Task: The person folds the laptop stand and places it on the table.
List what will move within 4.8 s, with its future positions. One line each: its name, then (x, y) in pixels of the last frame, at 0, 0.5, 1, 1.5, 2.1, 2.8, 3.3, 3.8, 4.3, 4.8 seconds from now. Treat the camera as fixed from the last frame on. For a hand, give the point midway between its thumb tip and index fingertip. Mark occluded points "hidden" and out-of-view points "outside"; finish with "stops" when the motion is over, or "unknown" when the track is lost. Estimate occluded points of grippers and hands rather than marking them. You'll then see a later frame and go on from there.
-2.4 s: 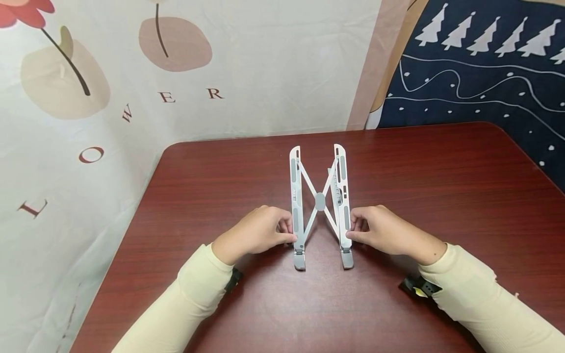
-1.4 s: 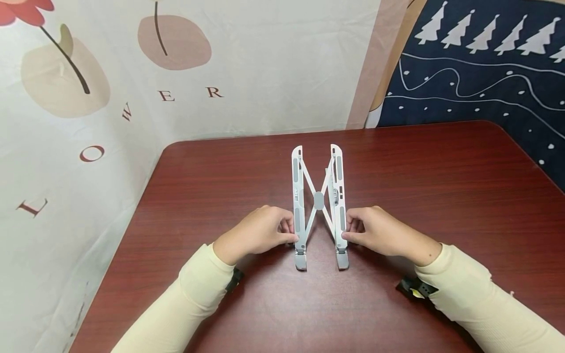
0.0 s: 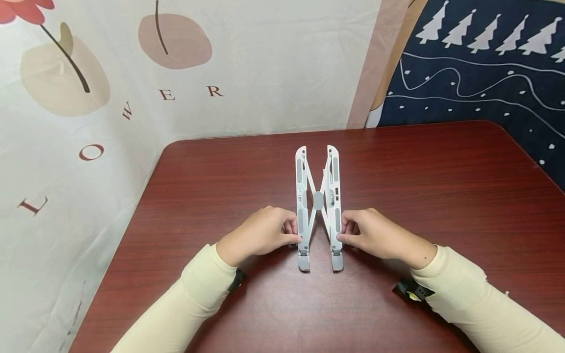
left hand: (290, 240) (291, 240) (292, 241) (294, 242) (296, 243) (298, 244) (298, 244) (298, 244) (295, 247) (301, 262)
right hand: (334, 238) (332, 238) (331, 239) (328, 240) (325, 241) (320, 243) (320, 243) (320, 243) (321, 240) (333, 199)

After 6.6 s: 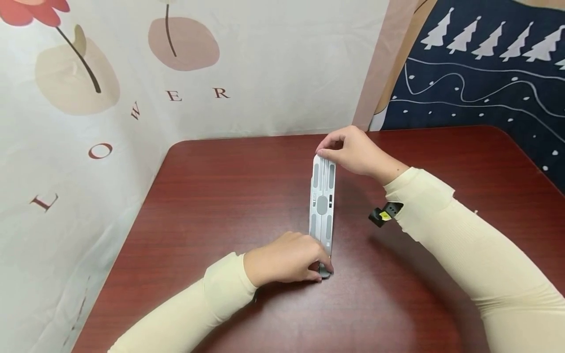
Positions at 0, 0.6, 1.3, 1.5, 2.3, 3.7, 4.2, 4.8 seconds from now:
left hand: (318, 279) (317, 279) (307, 278) (304, 277) (294, 273) (291, 273) (292, 273) (288, 269)
right hand: (311, 154) (315, 154) (320, 154) (322, 154) (329, 154) (335, 176) (332, 177) (338, 178)

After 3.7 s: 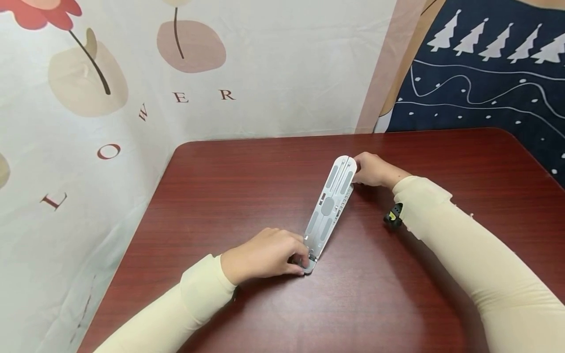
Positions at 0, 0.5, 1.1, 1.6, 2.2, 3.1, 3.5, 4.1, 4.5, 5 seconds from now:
left hand: (296, 274) (298, 275) (293, 270) (288, 261) (280, 251) (273, 234) (272, 227) (272, 216) (273, 212) (276, 205)
right hand: (341, 177) (337, 178) (343, 180) (351, 185) (359, 191) (368, 201) (371, 206) (372, 215) (372, 221) (371, 232)

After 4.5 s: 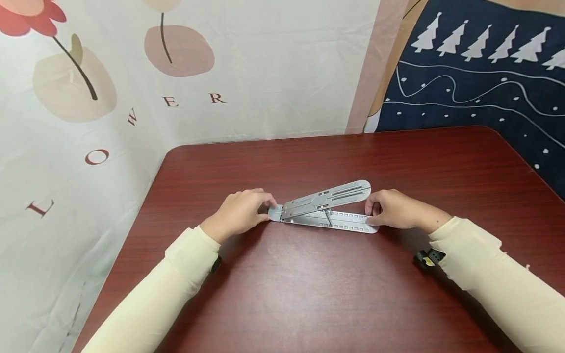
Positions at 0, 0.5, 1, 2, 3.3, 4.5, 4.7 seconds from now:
white and gray folding laptop stand: (320, 200) (320, 202) (320, 206) (323, 207) (325, 211) stops
left hand: (264, 213) (267, 206) (270, 200) (285, 189) (299, 184) (294, 187) (294, 197)
right hand: (361, 220) (361, 231) (358, 243) (356, 256) (340, 270) (344, 250) (345, 235)

